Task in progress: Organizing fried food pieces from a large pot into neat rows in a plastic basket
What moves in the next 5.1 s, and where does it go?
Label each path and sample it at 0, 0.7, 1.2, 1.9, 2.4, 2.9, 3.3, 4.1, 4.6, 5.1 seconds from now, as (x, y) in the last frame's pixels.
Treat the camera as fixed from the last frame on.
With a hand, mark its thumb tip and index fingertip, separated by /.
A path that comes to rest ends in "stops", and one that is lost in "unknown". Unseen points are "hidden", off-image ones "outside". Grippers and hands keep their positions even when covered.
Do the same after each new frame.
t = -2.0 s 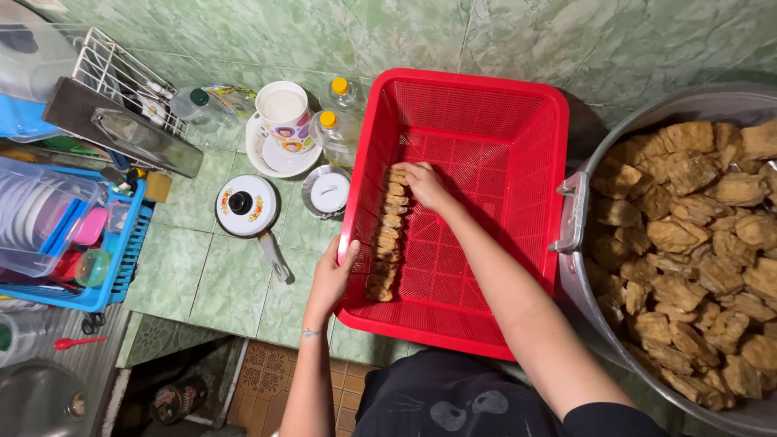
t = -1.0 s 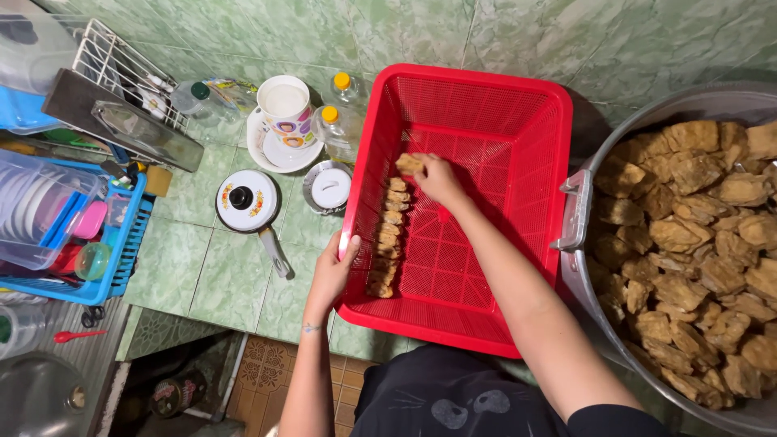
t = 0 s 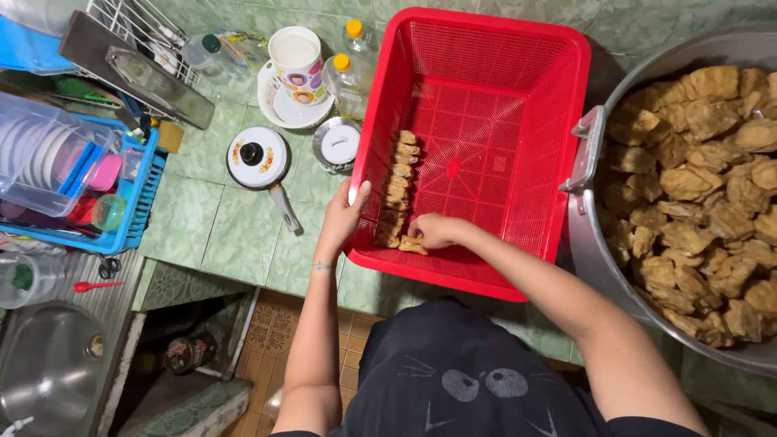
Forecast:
fried tofu piece: (766, 175) (766, 175) (766, 175) (766, 175) (766, 175) (766, 178) (770, 181) outside outside outside
left hand: (371, 182)/(364, 176) (368, 183)/(364, 178) (363, 183)/(368, 183) (362, 185)/(367, 192) (365, 186)/(369, 195) (365, 184)/(369, 198) (366, 184)/(371, 194) stops
right hand: (424, 253)/(413, 240) (415, 210)/(410, 201) (657, 239)/(658, 211) outside outside outside (775, 194)/outside outside outside outside

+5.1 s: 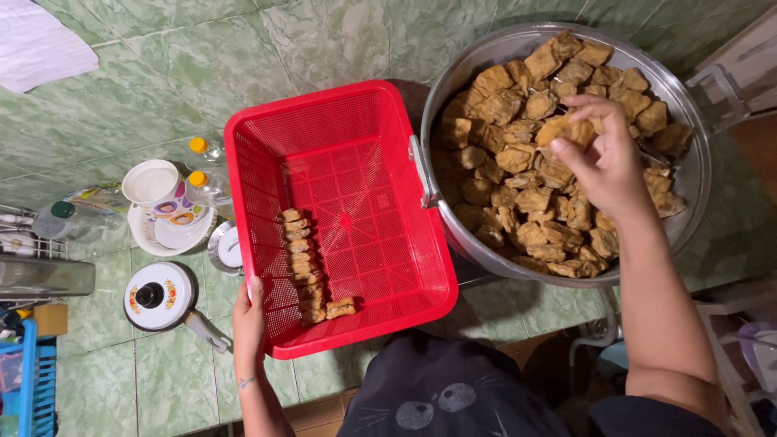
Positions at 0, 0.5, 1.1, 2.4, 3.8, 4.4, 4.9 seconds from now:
fried tofu piece: (562, 132) (542, 147) (426, 174) (289, 194) (289, 202) stops
left hand: (253, 280)/(266, 282) (252, 281)/(265, 283) (251, 275)/(251, 271) (239, 272)/(245, 267) (242, 272)/(248, 267) (249, 271)/(252, 268) (259, 278)/(262, 277)
right hand: (557, 146)/(572, 117) (540, 158)/(556, 134) (427, 178)/(421, 156) (292, 201)/(282, 188) (307, 198)/(284, 183) (385, 211)/(379, 193) (635, 216)/(638, 199)

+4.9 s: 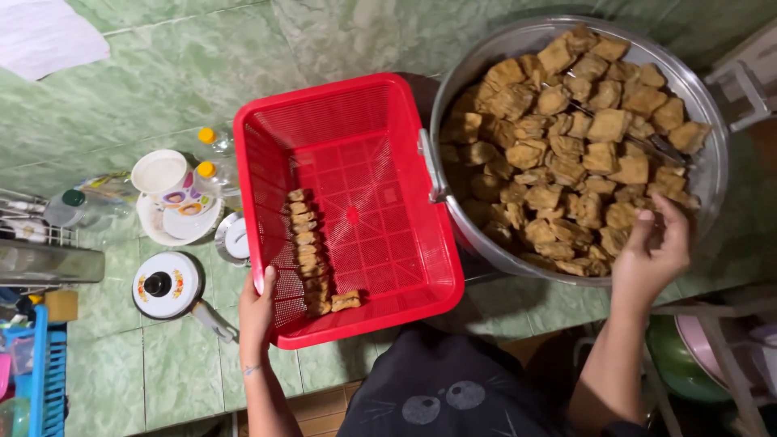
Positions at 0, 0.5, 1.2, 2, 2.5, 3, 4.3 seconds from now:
fried tofu piece: (567, 147) (567, 147) (568, 142) (589, 145) (576, 130) (575, 128) (538, 141)
right hand: (653, 213)/(657, 196) (631, 212)/(633, 198) (561, 148)/(573, 120) (599, 144)/(585, 147) (593, 151)/(579, 121) (573, 143)/(582, 118) (531, 163)/(546, 130)

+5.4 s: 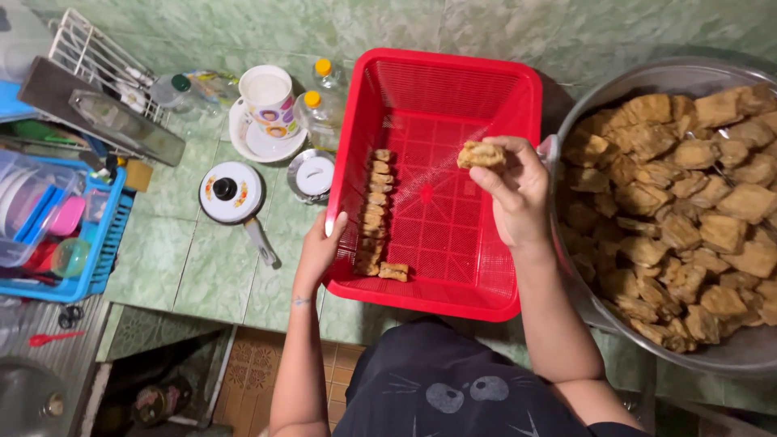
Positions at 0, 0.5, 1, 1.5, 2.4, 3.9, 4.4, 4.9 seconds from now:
fried tofu piece: (482, 155) (407, 125) (389, 141) stops
right hand: (473, 169)/(491, 142) (414, 121)/(412, 112) (395, 128)/(391, 129) (390, 124)/(388, 138) (385, 125)/(380, 129) (401, 276)/(374, 275) (389, 264)/(368, 260) (389, 250)/(374, 237)

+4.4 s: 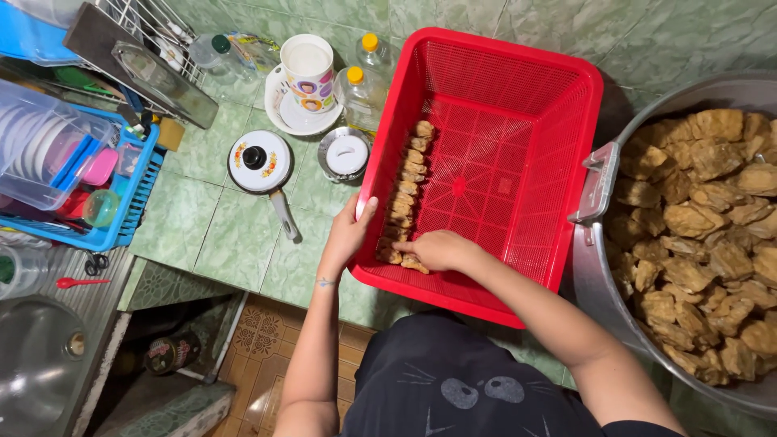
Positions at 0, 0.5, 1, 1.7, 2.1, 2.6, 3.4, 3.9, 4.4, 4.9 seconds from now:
right hand: (415, 253)/(394, 247) (417, 239)/(403, 224) (417, 225)/(405, 204) (417, 201)/(406, 177) (425, 194)/(413, 171) (424, 169)/(417, 145) (476, 160)/(466, 139) outside outside (771, 170)/outside

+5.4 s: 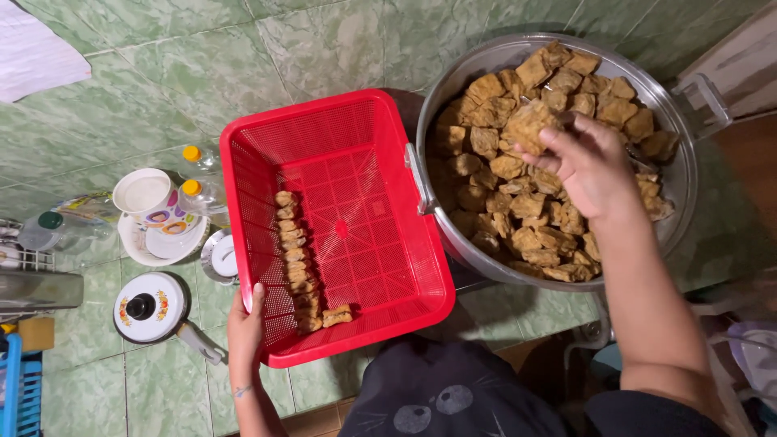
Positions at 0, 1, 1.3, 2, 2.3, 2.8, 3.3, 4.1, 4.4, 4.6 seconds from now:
fried tofu piece: (532, 126) (408, 173) (352, 176) (289, 169) (293, 175) (284, 189) (277, 193) (270, 195) stops
left hand: (257, 286)/(262, 287) (257, 286)/(254, 282) (251, 287)/(247, 283) (244, 288)/(244, 282) (247, 290)/(246, 283) stops
right hand: (539, 135)/(537, 131) (401, 189)/(422, 169) (345, 193)/(361, 174) (290, 179)/(290, 167) (293, 184)/(295, 170) (290, 194)/(284, 183) (294, 199)/(272, 193) (293, 184)/(272, 168) (312, 222)/(290, 210) (384, 244)/(371, 234)

